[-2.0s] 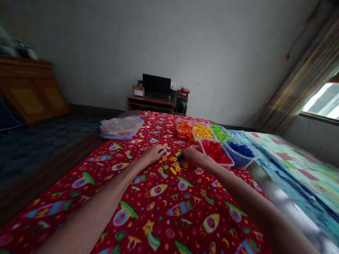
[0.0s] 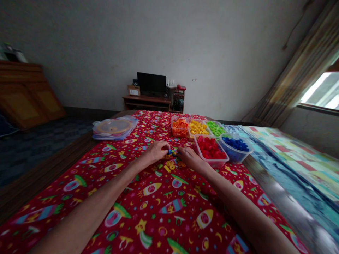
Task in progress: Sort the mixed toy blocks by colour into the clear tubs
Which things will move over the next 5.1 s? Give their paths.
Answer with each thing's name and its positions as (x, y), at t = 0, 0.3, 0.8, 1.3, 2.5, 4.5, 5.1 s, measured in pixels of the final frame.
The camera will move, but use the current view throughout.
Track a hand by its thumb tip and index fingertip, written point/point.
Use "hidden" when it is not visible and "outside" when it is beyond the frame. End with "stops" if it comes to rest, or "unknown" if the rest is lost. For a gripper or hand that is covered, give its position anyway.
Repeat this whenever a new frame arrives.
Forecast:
left hand: (166, 151)/(169, 151) (166, 147)/(166, 149) (164, 147)/(164, 151) (166, 145)/(167, 148) (154, 147)/(159, 148) stops
right hand: (180, 155)/(178, 155) (180, 154)/(178, 154) (175, 157)/(175, 159) (172, 145)/(171, 149) unknown

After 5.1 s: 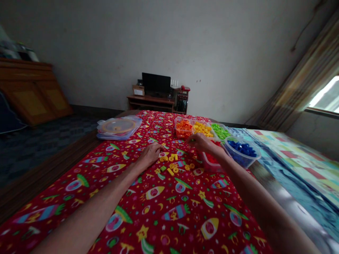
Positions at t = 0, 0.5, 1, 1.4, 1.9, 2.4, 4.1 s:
left hand: (160, 149)/(164, 151) (159, 149)/(164, 151) (160, 149)/(164, 151) (160, 149)/(164, 151) (160, 149)/(164, 151) (160, 149)/(164, 151) (164, 157)/(164, 156)
right hand: (192, 145)/(187, 146) (223, 121)/(221, 121) (177, 152)/(173, 155) (162, 170)/(163, 172) (205, 128)/(199, 128) (215, 122)/(213, 122) unknown

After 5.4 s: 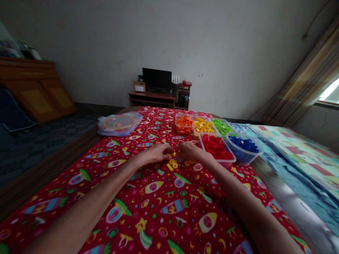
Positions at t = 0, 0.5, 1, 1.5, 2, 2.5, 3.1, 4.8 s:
left hand: (170, 157)/(172, 155) (169, 158)/(170, 157) (171, 157)/(170, 155) (172, 154)/(172, 153) (170, 150)/(167, 156) stops
right hand: (178, 154)/(178, 155) (180, 152)/(179, 155) (190, 140)/(188, 145) (201, 119)/(198, 121) (173, 151)/(170, 153) (189, 162)/(188, 166) (194, 142)/(194, 148) (180, 165)/(177, 168)

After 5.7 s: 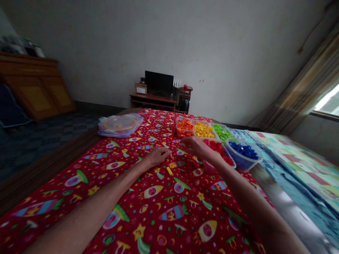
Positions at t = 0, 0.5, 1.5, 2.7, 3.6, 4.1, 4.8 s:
right hand: (183, 145)/(182, 148) (171, 171)/(165, 173) (202, 126)/(201, 126) unknown

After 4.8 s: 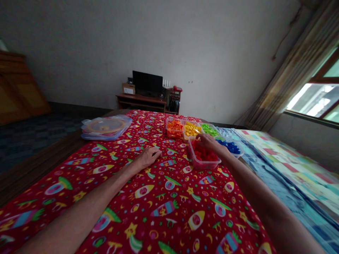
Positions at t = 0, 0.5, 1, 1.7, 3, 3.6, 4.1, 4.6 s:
clear rectangular lid: (106, 126) (106, 126) (106, 126) (106, 126) (106, 120) (133, 113) (140, 119) (144, 120)
left hand: (162, 152)/(160, 159) (162, 152)/(159, 159) (161, 152)/(159, 160) (139, 141)/(137, 147) (115, 130)/(117, 132) (125, 117)/(123, 117) (128, 117)/(124, 118) (130, 119)/(127, 119)
right hand: (200, 143)/(196, 140) (199, 138)/(198, 141) (194, 144)/(190, 145) (167, 178)/(165, 182) (177, 131)/(177, 135) (176, 134)/(175, 138) (170, 131)/(171, 133) (174, 130)/(175, 132)

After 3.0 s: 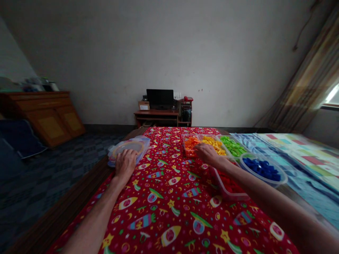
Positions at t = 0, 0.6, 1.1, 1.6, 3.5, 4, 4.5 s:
clear rectangular lid: (129, 148) (153, 141) (160, 146) (164, 147) (192, 146) stops
left hand: (136, 156)/(138, 157) (145, 144)/(143, 144) (148, 144)/(145, 146) (151, 146)/(148, 147) unknown
right hand: (197, 151)/(197, 155) (196, 155)/(195, 158) (190, 151)/(190, 151) (192, 149)/(194, 151) (201, 145)/(199, 144) unknown

